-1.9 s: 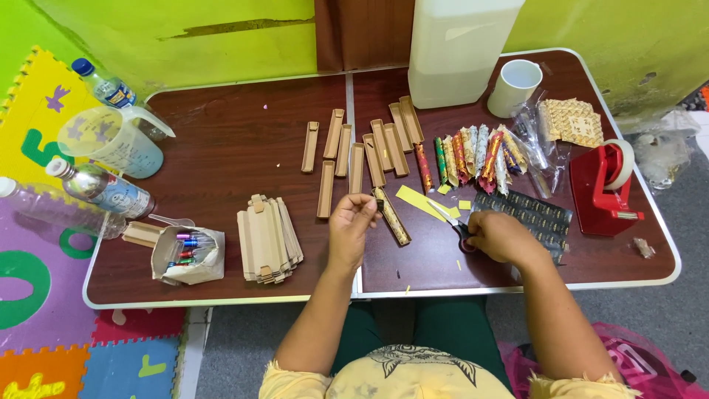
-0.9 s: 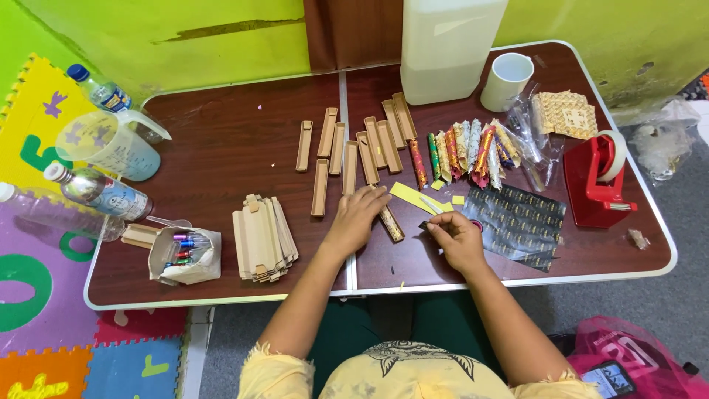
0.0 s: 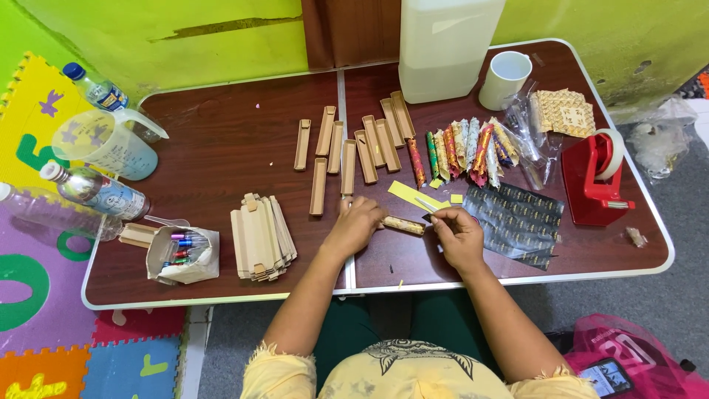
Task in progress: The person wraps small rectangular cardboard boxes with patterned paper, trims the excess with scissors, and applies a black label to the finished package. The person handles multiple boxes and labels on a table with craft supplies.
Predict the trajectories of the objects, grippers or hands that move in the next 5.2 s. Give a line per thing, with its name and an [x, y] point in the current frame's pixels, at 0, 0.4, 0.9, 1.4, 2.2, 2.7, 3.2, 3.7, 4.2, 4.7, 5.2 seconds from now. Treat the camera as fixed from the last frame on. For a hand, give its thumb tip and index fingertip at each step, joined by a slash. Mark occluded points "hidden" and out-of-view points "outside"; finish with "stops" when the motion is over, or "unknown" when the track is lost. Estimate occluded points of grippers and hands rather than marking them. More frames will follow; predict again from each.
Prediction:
small black label: [428, 217] [413, 217] [394, 218] [392, 222] stops
right hand: [434, 218]/[436, 214] [417, 217]/[416, 210] [401, 218]/[396, 213] [398, 221]/[395, 220] [398, 223]/[397, 220] [398, 224]/[397, 222] [396, 221]/[400, 224] [395, 220]/[397, 222] [399, 224]/[400, 221] stops

